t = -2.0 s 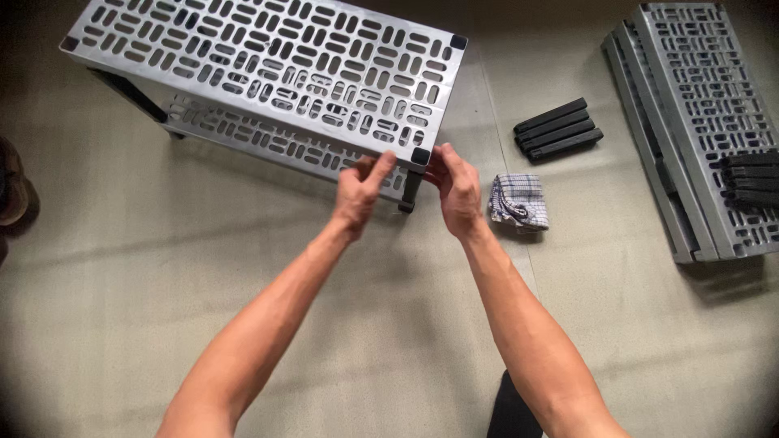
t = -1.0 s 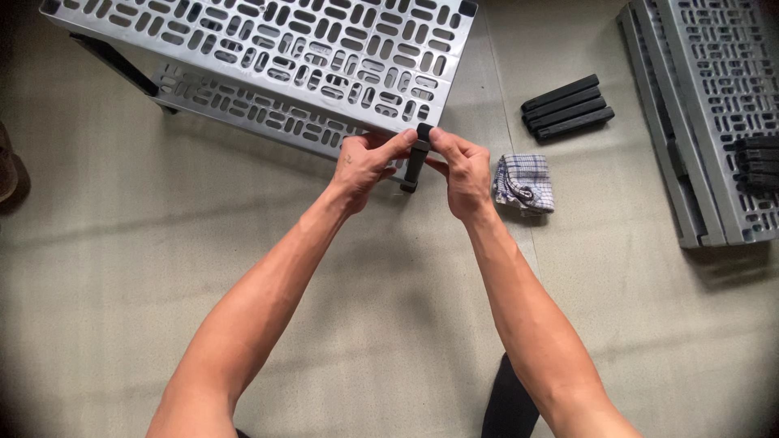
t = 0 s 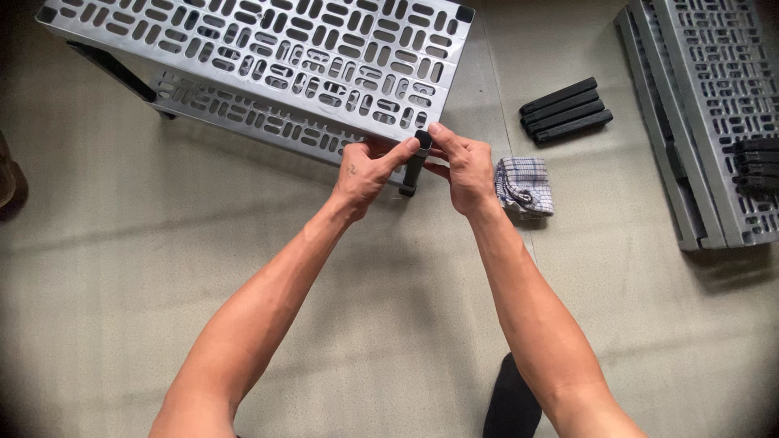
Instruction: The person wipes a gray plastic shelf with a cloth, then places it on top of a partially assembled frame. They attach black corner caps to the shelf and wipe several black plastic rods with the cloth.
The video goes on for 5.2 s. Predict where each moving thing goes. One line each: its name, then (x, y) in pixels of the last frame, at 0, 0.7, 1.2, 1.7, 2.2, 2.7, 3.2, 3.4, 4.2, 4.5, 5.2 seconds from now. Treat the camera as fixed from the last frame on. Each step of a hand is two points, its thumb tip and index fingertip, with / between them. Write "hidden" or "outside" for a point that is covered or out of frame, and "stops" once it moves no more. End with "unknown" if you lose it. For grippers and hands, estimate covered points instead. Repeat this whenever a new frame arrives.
left hand: (413, 147)/(412, 151) (419, 155)/(419, 155) (425, 166)/(423, 158) (418, 165)/(421, 166) (417, 165)/(420, 165) (420, 164)/(421, 165) (416, 152)/(415, 154) (420, 147)/(421, 149) (434, 140)/(428, 154) (429, 138)/(426, 151) (276, 170)/(279, 155)
right hand: (438, 131)/(423, 139) (422, 107)/(447, 87) (421, 86)/(475, 52) (405, 83)/(460, 44) (377, 73)/(426, 25) (372, 77)/(417, 27) (449, 87)/(480, 67) (448, 123)/(453, 110) (473, 25)/(471, 20) (450, 19)/(448, 23) (393, 104)/(402, 103)

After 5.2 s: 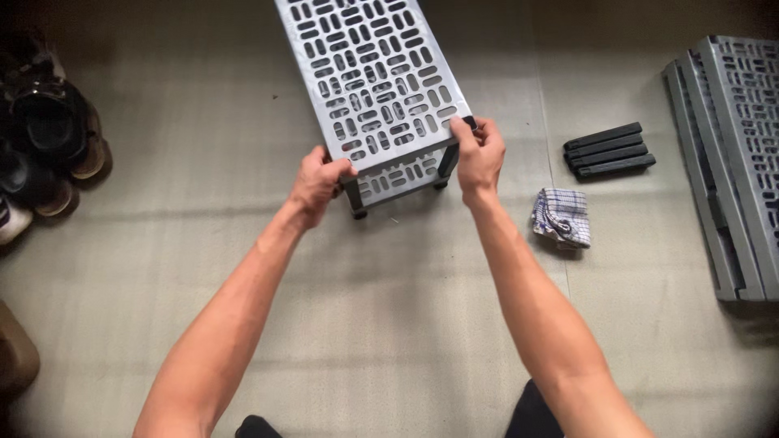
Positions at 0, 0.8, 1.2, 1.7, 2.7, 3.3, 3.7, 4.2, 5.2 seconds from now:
gray perforated plastic rack with black legs: (365, 71) (315, 71) (317, 78) (319, 75) (318, 82) (320, 78) (319, 80) (328, 78) (319, 70)
left hand: (351, 167)/(351, 156) (338, 172)/(330, 142) (355, 194)/(365, 182) (354, 189)/(364, 182) (361, 197)/(357, 163) (366, 196)/(358, 164) (363, 194)/(358, 165) (359, 197)/(355, 162) (351, 184)/(343, 153)
right hand: (458, 121)/(462, 121) (380, 191)/(377, 166) (375, 191)/(371, 171) (377, 185)/(373, 165) (381, 163)/(373, 177) (366, 157)/(370, 173) (373, 173)/(368, 180) (371, 131)/(391, 120) (348, 121)/(400, 87)

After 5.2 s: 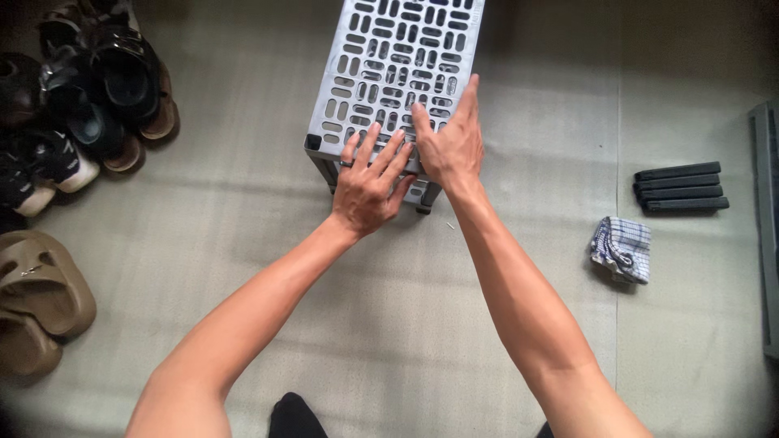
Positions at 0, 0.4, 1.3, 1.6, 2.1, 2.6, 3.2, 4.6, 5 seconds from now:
gray perforated plastic rack with black legs: (399, 55) (401, 58) (431, 93) (429, 86) (424, 77) (375, 63) (358, 76) (353, 67) (353, 66)
left hand: (411, 178)/(409, 145) (444, 203)/(424, 158) (329, 206)/(343, 166) (406, 168)/(416, 130) (436, 129)/(471, 97) (344, 121)/(382, 102) (455, 147)/(491, 126) (481, 146)/(520, 122) (481, 145)/(520, 123)
right hand: (419, 113)/(478, 83) (453, 95)/(445, 101) (430, 138)/(424, 147) (488, 108)/(479, 115) (565, 65)/(550, 75) (484, 126)/(471, 130) (528, 170)/(537, 154) (513, 158)/(513, 136) (528, 147)/(514, 135)

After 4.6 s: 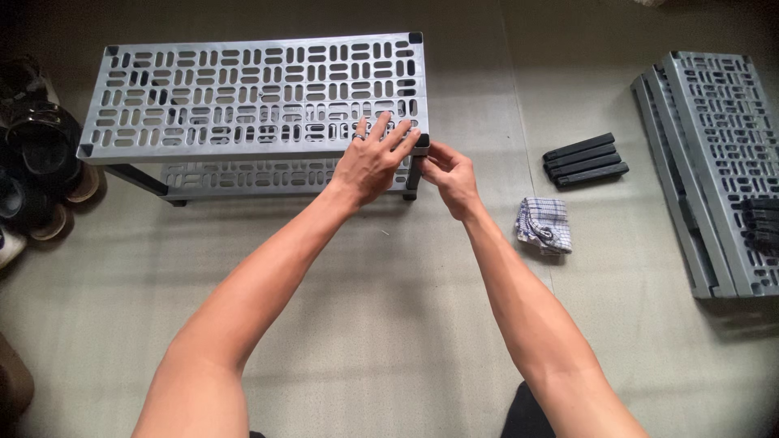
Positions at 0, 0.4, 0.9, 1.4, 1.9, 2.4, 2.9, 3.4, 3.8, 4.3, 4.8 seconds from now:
gray perforated plastic rack with black legs: (258, 103) (258, 102) (261, 105) (262, 105) (260, 103) (264, 107) (284, 83) (281, 87) (281, 87) (270, 100) (286, 94)
left hand: (390, 154)/(416, 128) (390, 153)/(417, 129) (410, 159)/(414, 134) (409, 160)/(411, 137) (410, 161)/(411, 138) (402, 142)/(402, 128) (422, 101)/(409, 85) (421, 79)/(403, 71) (423, 85)/(406, 74) (441, 135)/(412, 100) (438, 172)/(430, 122)
right hand: (422, 161)/(421, 142) (430, 148)/(422, 142) (425, 137)/(415, 141) (431, 130)/(418, 142) (423, 126)/(416, 144) (422, 115)/(414, 136) (442, 81)/(439, 119) (447, 72)/(453, 93) (445, 77)/(453, 96) (432, 69)/(424, 85) (442, 83)/(438, 95)

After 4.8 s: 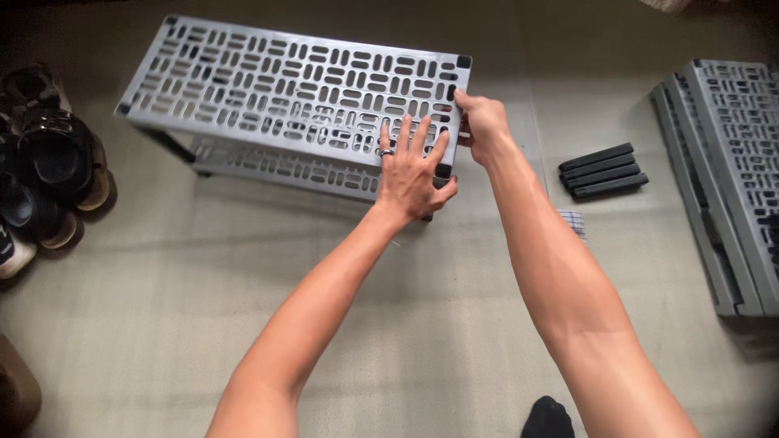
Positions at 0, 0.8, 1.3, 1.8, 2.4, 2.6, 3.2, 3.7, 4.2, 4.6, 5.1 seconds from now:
gray perforated plastic rack with black legs: (298, 100) (337, 81) (318, 88) stops
left hand: (452, 182)/(445, 131) (364, 214)/(386, 169) (321, 212)/(330, 172) (404, 173)/(401, 144) (405, 168)/(408, 142) (409, 170)/(408, 141) (408, 171)/(403, 139) (409, 167)/(401, 136) (407, 157)/(401, 134) (408, 156)/(401, 134) (412, 133)/(413, 126)
right hand: (457, 90)/(451, 102) (426, 157)/(414, 160) (373, 183)/(370, 184) (413, 177)/(423, 148) (413, 173)/(415, 144) (432, 153)/(417, 149) (422, 149)/(414, 150) (418, 133)/(410, 149) (426, 154)/(415, 152) (426, 155)/(416, 150) (417, 156)/(416, 143)

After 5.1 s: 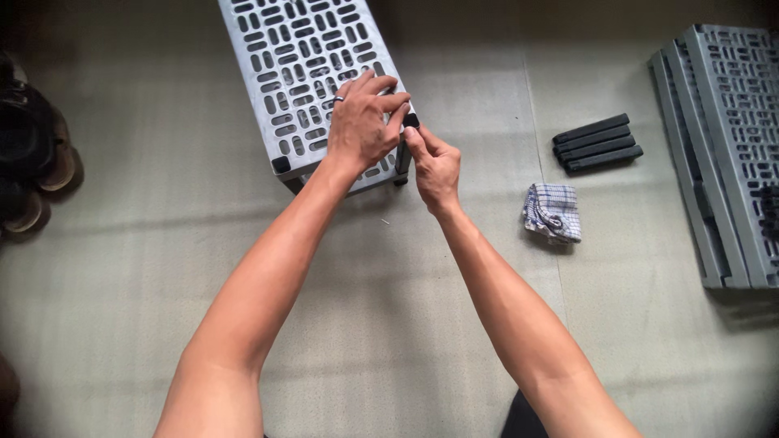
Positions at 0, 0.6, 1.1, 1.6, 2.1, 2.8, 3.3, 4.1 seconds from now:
gray perforated plastic rack with black legs: (308, 58) (306, 60) (310, 63) (300, 57) (300, 53) (304, 49) (346, 55) (382, 61)
left hand: (404, 107)/(405, 100) (388, 86)/(367, 65) (389, 84)/(365, 60) (375, 92)/(356, 77) (317, 102)/(289, 81) (259, 104)/(259, 119) (346, 125)/(359, 139) (345, 99)/(352, 73)
right hand: (410, 132)/(408, 119) (413, 75)/(415, 100) (413, 77)/(411, 114) (388, 68)/(406, 47) (346, 92)/(386, 46) (300, 160)/(311, 117) (370, 191)/(390, 140) (403, 198)/(419, 144)

